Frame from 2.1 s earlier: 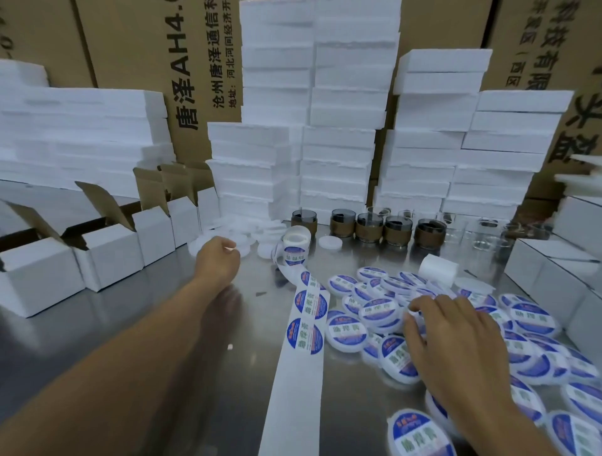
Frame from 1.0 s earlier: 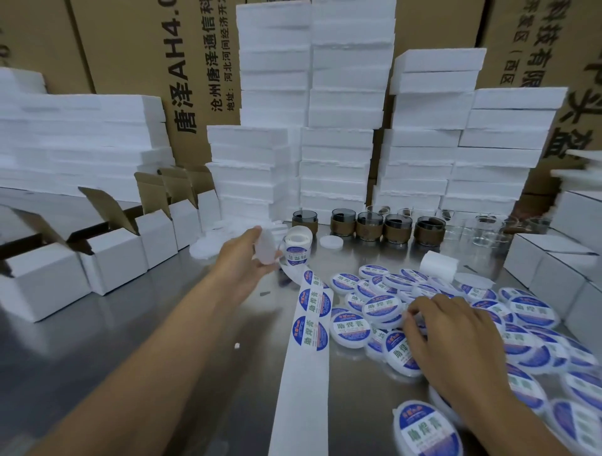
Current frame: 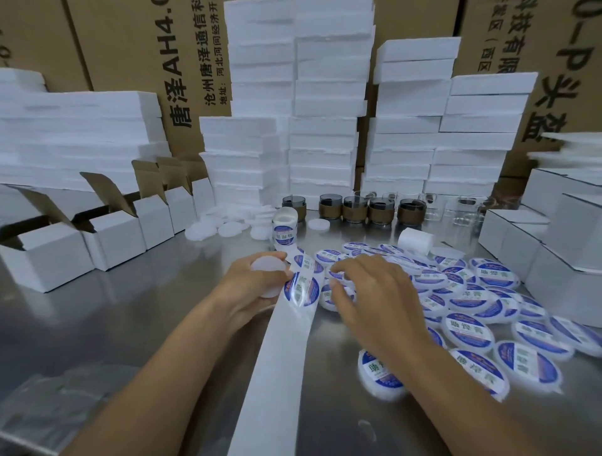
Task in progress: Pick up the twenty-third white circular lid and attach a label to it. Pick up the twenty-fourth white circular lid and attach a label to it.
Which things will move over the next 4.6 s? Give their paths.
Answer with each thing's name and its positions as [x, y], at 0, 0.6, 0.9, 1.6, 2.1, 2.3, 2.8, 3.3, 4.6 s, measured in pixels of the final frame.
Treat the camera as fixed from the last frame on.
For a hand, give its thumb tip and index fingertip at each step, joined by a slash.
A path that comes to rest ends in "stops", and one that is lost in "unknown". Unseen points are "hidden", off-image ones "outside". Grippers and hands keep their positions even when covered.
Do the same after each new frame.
white circular lid: [269, 275] [282, 279] [283, 282] [258, 269] [297, 273] [301, 275] [305, 280] [304, 280] [311, 284]
round blue and white label: [301, 290] [315, 292] [317, 296] [334, 267] [298, 274] [301, 276] [305, 280] [304, 280] [311, 284]
label roll with long white backing strip: [288, 329] [300, 335] [304, 338] [293, 331] [292, 345] stops
left hand: [293, 276]/[289, 258] [305, 282]/[304, 261] [308, 276]/[303, 261] [281, 247]/[276, 249] [269, 228]/[314, 247] [275, 231]/[320, 252] [283, 233]/[326, 260] [285, 234]/[327, 261] [297, 239]/[335, 264]
right hand: [337, 286]/[336, 275] [314, 281]/[317, 260] [317, 294]/[319, 280] [352, 265]/[348, 265] [307, 277]/[314, 276] [306, 277]/[315, 279] [312, 277]/[315, 279] [314, 278]/[317, 281] [319, 279]/[322, 282]

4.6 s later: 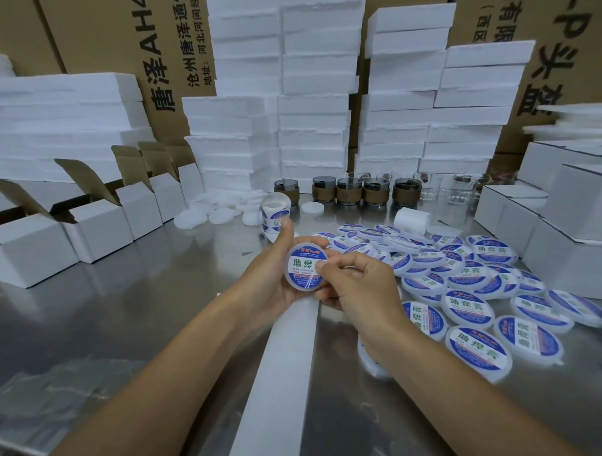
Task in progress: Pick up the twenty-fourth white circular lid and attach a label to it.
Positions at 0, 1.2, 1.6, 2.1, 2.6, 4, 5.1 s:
white circular lid: [307, 267] [314, 261] [321, 257] [329, 244] [324, 247] hidden hidden
round blue and white label: [307, 267] [314, 261] [321, 257] [329, 244] [324, 247] hidden hidden
left hand: [290, 220]/[331, 245] [324, 242]/[335, 245] [338, 267]/[338, 246] [320, 243]/[328, 238] [315, 237]/[322, 237] [256, 220]/[255, 218] [225, 219]/[240, 212]
right hand: [315, 262]/[318, 265] [329, 244]/[322, 255] [334, 239]/[332, 246] [320, 248]/[332, 234] [341, 235]/[336, 231] [379, 264]/[380, 254] [381, 260]/[382, 262]

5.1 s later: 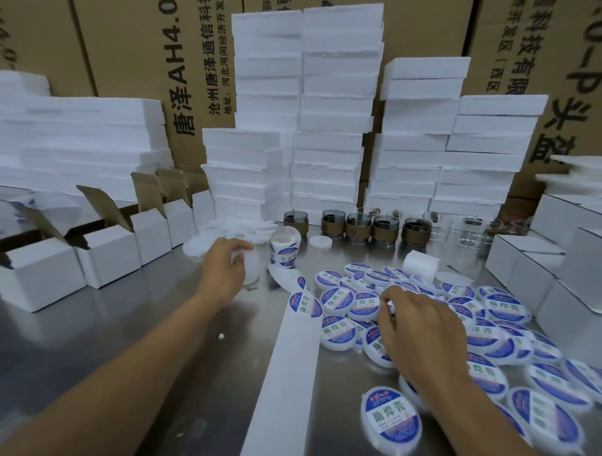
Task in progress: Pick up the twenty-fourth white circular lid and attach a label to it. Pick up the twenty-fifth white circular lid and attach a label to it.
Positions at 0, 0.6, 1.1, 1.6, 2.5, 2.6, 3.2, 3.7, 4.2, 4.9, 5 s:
white circular lid: [246, 264] [318, 293] [315, 297] [256, 285] [302, 312] [303, 312] [293, 312] [284, 297] [305, 299] [320, 307] [320, 307]
round blue and white label: [305, 305] [305, 305] [305, 305] [305, 305] [338, 306] [338, 306] [324, 320] [354, 293] [328, 287] [320, 302] [320, 302]
label roll with long white backing strip: [295, 343] [295, 343] [295, 343] [295, 343] [317, 359] [319, 360] [313, 371] [310, 364] [320, 412] stops
left hand: [234, 254]/[249, 247] [329, 285]/[333, 271] [305, 256]/[336, 248] [281, 270]/[279, 270] [332, 307]/[339, 294] [331, 307]/[338, 295] [323, 285]/[321, 297] [313, 283]/[313, 296] [283, 245]/[337, 268] [296, 258]/[347, 279] [295, 257]/[346, 279]
right hand: [388, 311]/[389, 314] [346, 290]/[339, 290] [327, 307]/[333, 302] [354, 308]/[354, 294] [342, 312]/[349, 289] [343, 312]/[350, 288] [341, 315]/[337, 307] [372, 292]/[368, 287] [336, 287]/[338, 288] [330, 297]/[333, 299] [329, 298]/[332, 300]

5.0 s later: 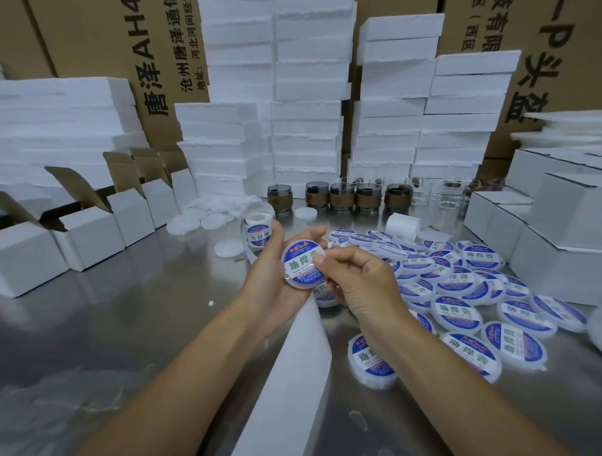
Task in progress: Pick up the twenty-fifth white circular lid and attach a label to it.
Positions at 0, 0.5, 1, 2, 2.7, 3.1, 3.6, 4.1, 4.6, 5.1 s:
white circular lid: [304, 264] [304, 265] [307, 268] [331, 260] [321, 246] [322, 246] [379, 259] hidden hidden hidden
white circular lid: [229, 247] [229, 247] [229, 247] [229, 247] [229, 247] [229, 247] [227, 248] [225, 249] [207, 229] [318, 249]
round blue and white label: [305, 262] [304, 264] [307, 268] [331, 260] [321, 245] [322, 245] [379, 258] hidden hidden hidden
left hand: [277, 220]/[327, 234] [280, 221]/[328, 235] [326, 253]/[339, 238] [338, 262]/[339, 250] [315, 240]/[322, 235] [320, 247]/[320, 235] [235, 238]/[237, 229] [229, 252]/[229, 251] [212, 220]/[219, 236] [300, 236]/[317, 236]
right hand: [312, 254]/[315, 256] [311, 258]/[319, 261] [314, 253]/[326, 262] [341, 234]/[337, 244] [316, 253]/[332, 240] [333, 244]/[332, 234] [386, 250]/[393, 239] [375, 250]/[377, 245] [366, 254]/[367, 245] [332, 241]/[331, 235]

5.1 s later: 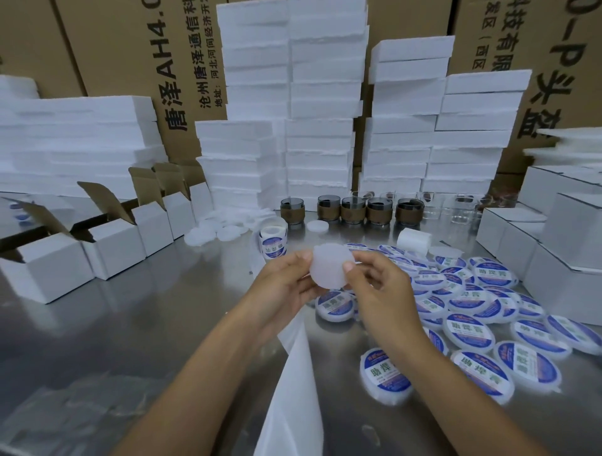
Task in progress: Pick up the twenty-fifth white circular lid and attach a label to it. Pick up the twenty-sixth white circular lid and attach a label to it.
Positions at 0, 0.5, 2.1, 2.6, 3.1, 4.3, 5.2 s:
white circular lid: [332, 266] [288, 264] [299, 288] hidden hidden [305, 292] [274, 266]
round blue and white label: hidden hidden [336, 299] hidden hidden [337, 291] [349, 250]
label roll with long white backing strip: [297, 343] [297, 343] [339, 331] hidden hidden [331, 337] [304, 338]
left hand: [314, 252]/[331, 252] [295, 242]/[303, 236] [326, 269]/[330, 273] unknown
right hand: [345, 258]/[344, 252] [323, 270]/[323, 270] [318, 313]/[316, 299] unknown

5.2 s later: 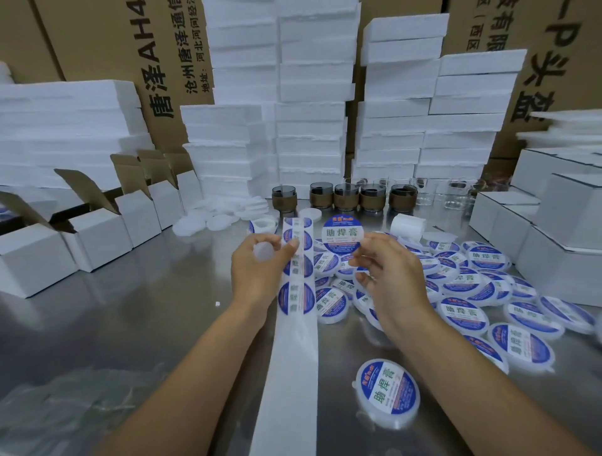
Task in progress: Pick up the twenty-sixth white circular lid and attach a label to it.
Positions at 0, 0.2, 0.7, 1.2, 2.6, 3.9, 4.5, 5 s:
white circular lid: [264, 252] [249, 240] [302, 264] [309, 263] [315, 267] [327, 253] [373, 239] hidden
round blue and white label: [342, 234] [340, 231] [327, 236] [310, 263] [315, 267] [327, 252] [373, 239] hidden
label roll with long white backing strip: [296, 324] [311, 352] stops
left hand: [294, 236]/[282, 240] [273, 214]/[266, 223] [293, 218]/[333, 231] [282, 219]/[325, 241] [325, 246]/[344, 239] [339, 257]/[337, 243] [313, 240]/[314, 234] [298, 245]/[305, 238]
right hand: [358, 240]/[356, 237] [353, 232]/[354, 234] [338, 236]/[334, 236] [316, 256]/[321, 263] [317, 258]/[335, 266] [340, 244]/[337, 239] [374, 242]/[384, 219] [350, 257]/[351, 237]

